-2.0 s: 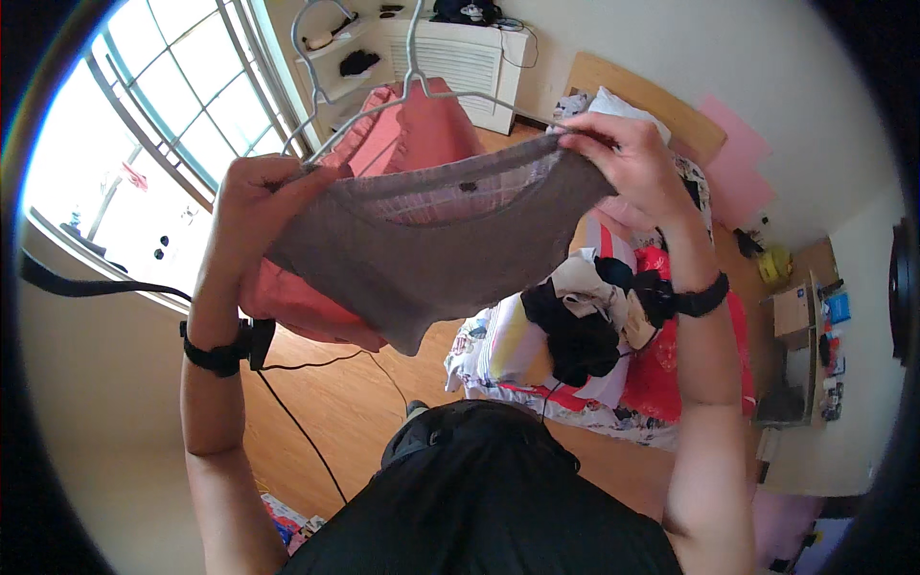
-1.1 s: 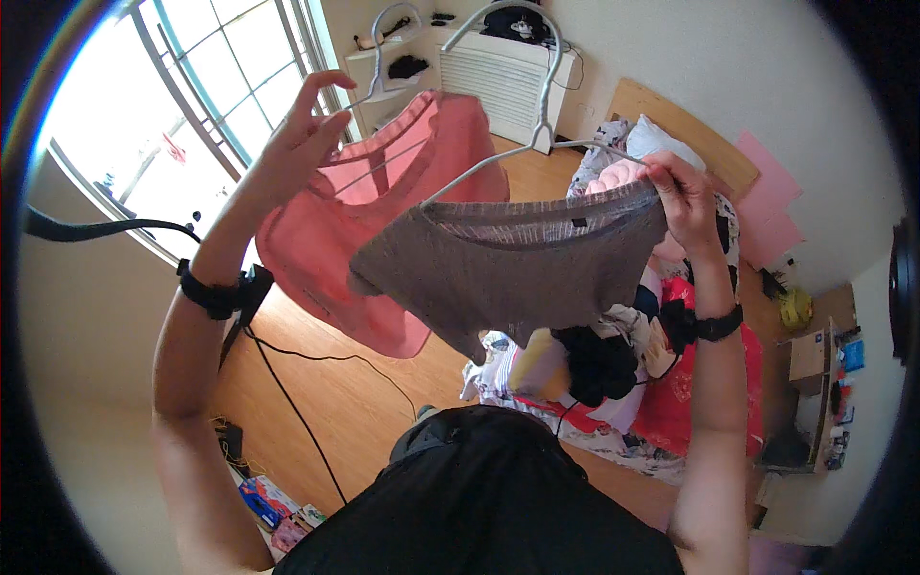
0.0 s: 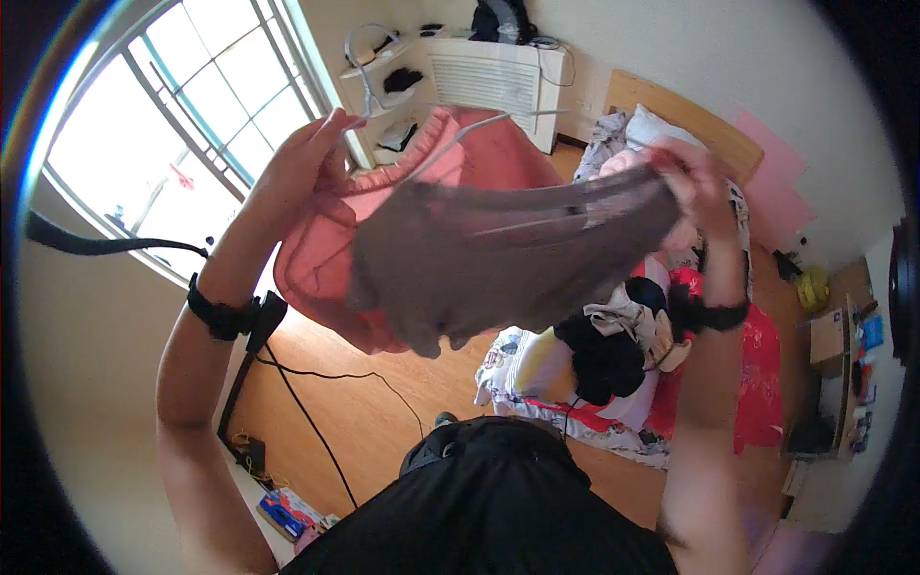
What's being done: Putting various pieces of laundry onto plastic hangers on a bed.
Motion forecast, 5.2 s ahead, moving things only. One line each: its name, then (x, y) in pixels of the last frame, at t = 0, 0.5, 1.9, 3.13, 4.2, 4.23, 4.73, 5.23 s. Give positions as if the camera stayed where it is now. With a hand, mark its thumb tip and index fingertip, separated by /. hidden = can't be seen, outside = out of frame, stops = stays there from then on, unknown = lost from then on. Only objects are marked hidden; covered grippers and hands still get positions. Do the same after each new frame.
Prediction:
grey underwear on white hanger: (503, 259) (554, 199) (454, 315) (506, 341) (443, 347) (447, 346) (455, 349) (466, 352)
pink underwear on white hanger: (359, 208) (458, 259) (396, 272) (467, 318) (405, 327) (408, 325) stops
purple hanger: hidden hidden (753, 344) (519, 323) (418, 298) stops
light grey bra: (618, 315) (618, 315) (618, 315) (618, 315) (625, 325) (627, 329) (627, 325) (633, 336)
left hand: (345, 123)/(361, 132) (442, 182)/(456, 164) (373, 231)/(379, 237) (439, 344)/(434, 349) (387, 335)/(390, 338) stops
right hand: (648, 154)/(643, 153) (601, 225)/(597, 226) (728, 386)/(720, 385) (612, 264)/(595, 272) (637, 335)/(638, 319) (624, 351)/(624, 338) (643, 353)/(648, 344) (628, 401)/(635, 389)

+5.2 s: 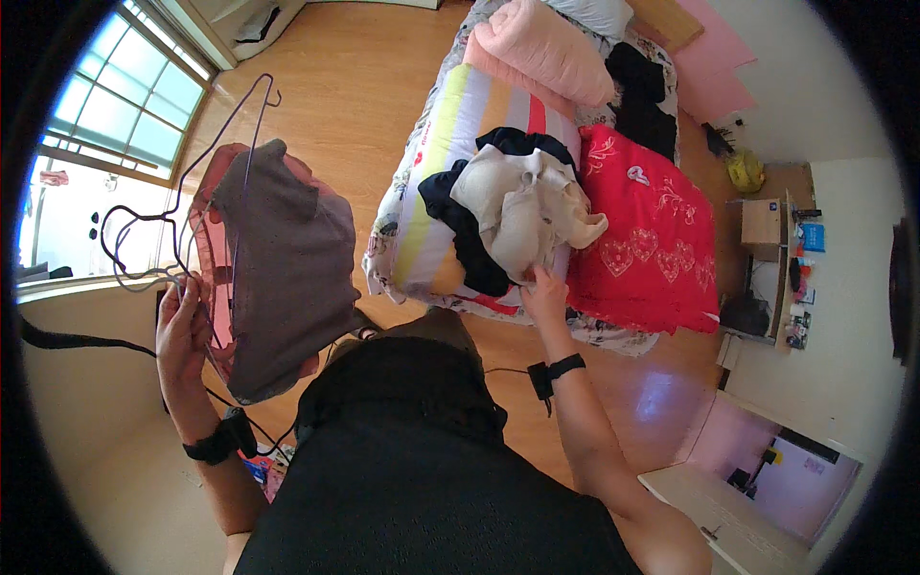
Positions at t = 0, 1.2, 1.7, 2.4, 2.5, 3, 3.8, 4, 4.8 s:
purple hanger: (216, 216) (208, 204) (204, 205) (217, 203) (209, 207) (207, 204) (214, 199) (204, 203) (192, 211)
light grey bra: (515, 208) (725, 263) (723, 289) (626, 253) stops
beige bra: (582, 220) (582, 220) (582, 220) (582, 220) (567, 216) (650, 206) (650, 263) (659, 249) (659, 249)
left hand: (189, 280)/(193, 283) (189, 268)/(194, 270) (188, 263)/(193, 263) (185, 267)/(191, 267) (184, 269)/(191, 268) (186, 269)/(190, 268) (188, 267)/(192, 269) (178, 271)/(182, 271) (177, 283)/(182, 284)
right hand: (526, 285)/(533, 269) (790, 260)/(795, 258) (801, 301)/(804, 303) (606, 240)/(618, 228) (576, 238)/(584, 222) (710, 213)/(693, 196) (678, 276)/(676, 283) (619, 252)/(629, 250) (477, 252)/(482, 240)

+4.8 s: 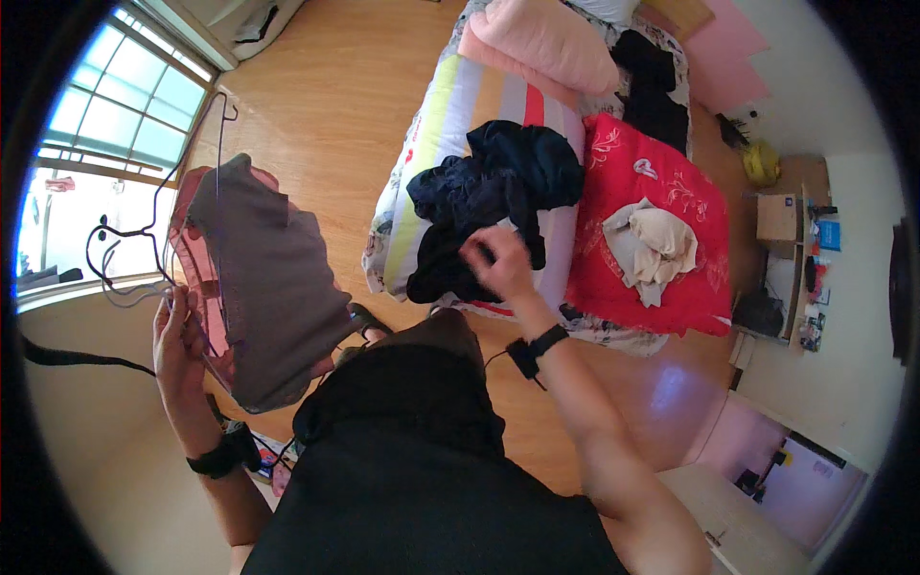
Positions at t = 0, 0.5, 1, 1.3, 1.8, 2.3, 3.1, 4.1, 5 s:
grey underwear on white hanger: (270, 285) (270, 280) (277, 281) (244, 279) (187, 225) (178, 229) (122, 366) (195, 334) (199, 294)
pink underwear on white hanger: (198, 273) (201, 276) (211, 278) (202, 271) (142, 187) (138, 199) (61, 277) (184, 179) (216, 206)
purple hanger: (187, 223) (190, 227) (195, 213) (193, 190) (134, 141) (132, 128) hidden (140, 43) hidden
dark navy underwear with red trim: (532, 161) (557, 155) (676, 134) (679, 92) (534, 44) outside (117, 304) hidden (268, 220)
left hand: (177, 292)/(181, 293) (179, 294)/(184, 295) (188, 287)/(192, 287) (193, 266)/(205, 266) (122, 225)/(132, 222) (114, 216)/(117, 203) unknown
right hand: (475, 251)/(479, 238) (620, 137)/(613, 140) (784, 113)/(758, 94) (797, 62)/(798, 33) unknown

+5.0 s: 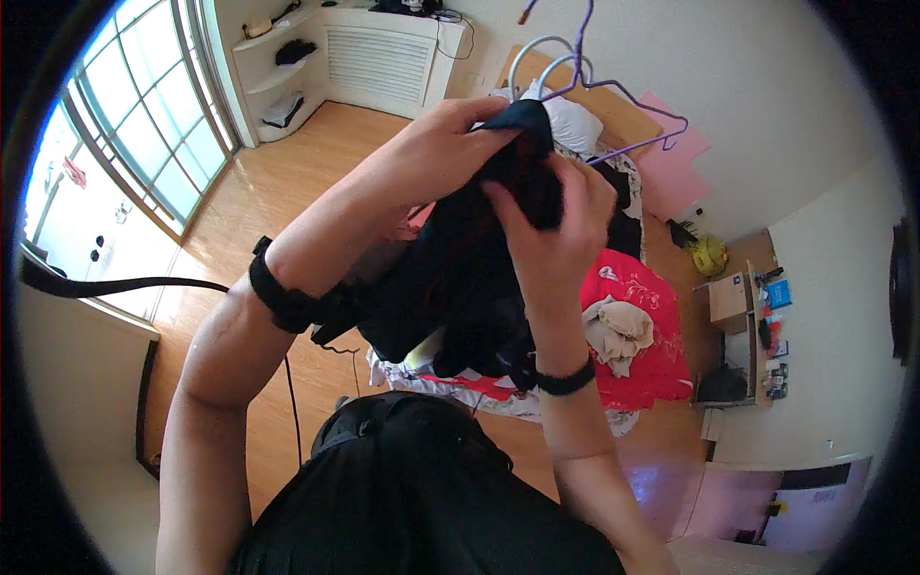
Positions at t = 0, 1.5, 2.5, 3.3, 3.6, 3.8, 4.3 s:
grey underwear on white hanger: (371, 270) (401, 234) (315, 245) (388, 250) (366, 255) (346, 263) (378, 242)
pink underwear on white hanger: (417, 220) (356, 200) (286, 231) (334, 216) (332, 208) (341, 212) (365, 206)
purple hanger: (597, 122) (438, 133) (453, 142) (400, 88) (414, 103) (434, 131) (468, 153)
dark navy underwear with red trim: (467, 230) (549, 199) (535, 234) (562, 216) (572, 235) (587, 232) (578, 213)
left hand: (516, 133)/(526, 127) (362, 155)/(353, 134) (265, 145)/(323, 193) (298, 183)/(300, 223) (288, 185)/(293, 230) (290, 201)/(292, 246) (328, 219)/(342, 255)
right hand: (525, 180)/(554, 167) (601, 137)/(577, 100) (615, 139)/(597, 124) (667, 107)/(656, 90) (681, 130)/(673, 132) (676, 133)/(663, 134) (661, 137)/(644, 132)

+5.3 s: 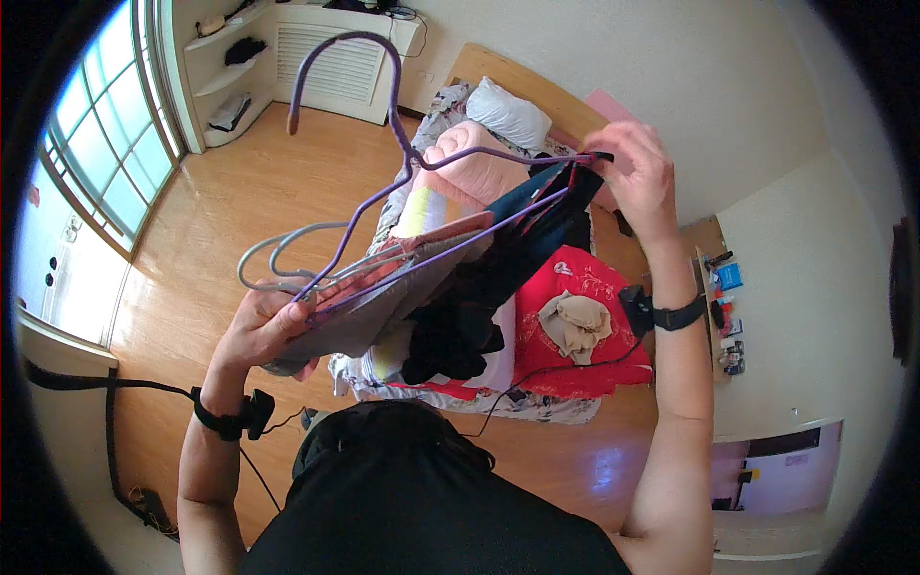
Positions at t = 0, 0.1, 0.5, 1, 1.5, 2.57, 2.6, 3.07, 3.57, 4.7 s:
grey underwear on white hanger: (381, 302) (392, 300) (361, 301) (347, 366) (348, 369) (332, 218) (331, 216) (327, 227) (344, 223) (322, 333)
pink underwear on white hanger: (377, 263) (382, 263) (361, 255) (310, 254) (316, 255) (315, 204) (313, 203) (308, 211) (313, 226) (277, 388)
purple hanger: (438, 201) (444, 205) (464, 232) (419, 217) (412, 213) (482, 246) (485, 245) (475, 234) (497, 240) (430, 236)
dark navy underwear with red trim: (532, 230) (542, 238) (497, 277) (461, 281) (470, 285) (431, 285) (431, 283) (436, 287) (423, 292) (471, 306)
left hand: (299, 300)/(306, 338) (298, 299)/(301, 337) (316, 269)/(335, 300) (398, 262)/(386, 229) (397, 256)/(388, 246) (312, 254)/(316, 272) (310, 257)/(314, 274) (304, 274)/(307, 287) (300, 271)/(300, 286) (337, 283)/(342, 271)
right hand: (592, 155)/(597, 138) (586, 172)/(589, 159) (543, 191)/(541, 184) (560, 186)/(550, 186) (568, 194)/(552, 196) (559, 219)/(551, 204) (565, 215)/(556, 201) (567, 203)/(558, 189) (555, 219)/(543, 200) (520, 215)/(512, 202)

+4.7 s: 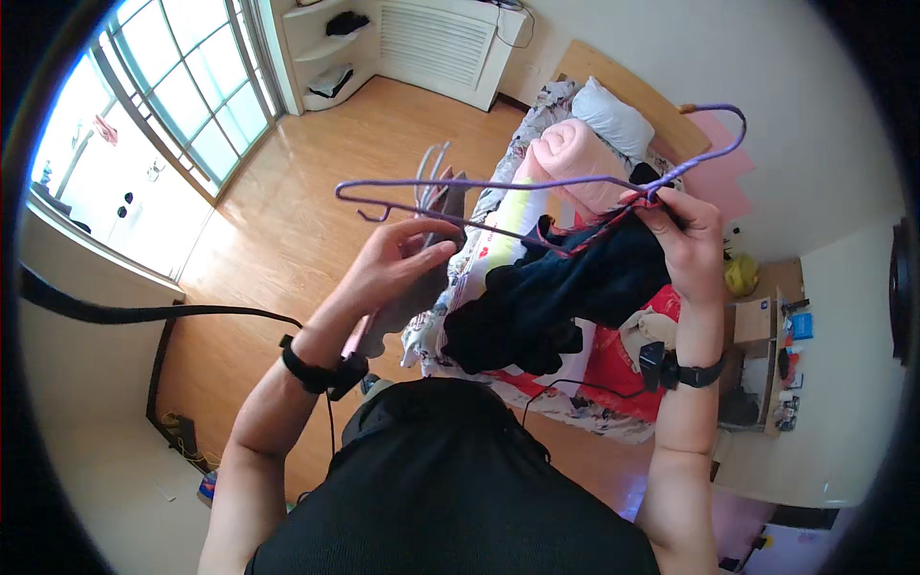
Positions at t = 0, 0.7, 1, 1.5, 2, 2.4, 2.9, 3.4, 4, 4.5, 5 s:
grey underwear on white hanger: (417, 287) (465, 209) (477, 215) (450, 203) (454, 200) (469, 219) (500, 210) (492, 220) (509, 163) (306, 281) (501, 200)
pink underwear on white hanger: (356, 333) (421, 228) (388, 338) (438, 181) (438, 182) (441, 216) (449, 217) (468, 205) (428, 172) (434, 182) (452, 183)
purple hanger: (546, 208) (554, 246) (561, 218) (581, 230) (587, 243) (587, 241) (565, 241) (561, 243) (514, 159) (452, 159) (470, 174)
dark navy underwear with red trim: (575, 285) (563, 289) (560, 280) (548, 281) (545, 276) (538, 280) (525, 292) (508, 296) (501, 254) (504, 246) (467, 262)
left hand: (443, 239)/(448, 231) (488, 260)/(475, 257) (462, 246)/(464, 265) (432, 252)/(429, 272) (419, 258)/(405, 275) (416, 268)/(413, 284) (475, 256)/(461, 279) (466, 275)/(458, 258) (373, 188)/(339, 203) (378, 177)/(349, 190) (399, 182)/(371, 191)
right hand: (636, 202)/(629, 189) (670, 200)/(661, 184) (684, 206)/(679, 189) (680, 218)/(677, 207) (683, 214)/(679, 200) (674, 214)/(670, 197) (574, 262)/(584, 229) (561, 251)/(572, 236) (624, 204)/(633, 187) (637, 198)/(637, 189) (588, 201)/(593, 184)

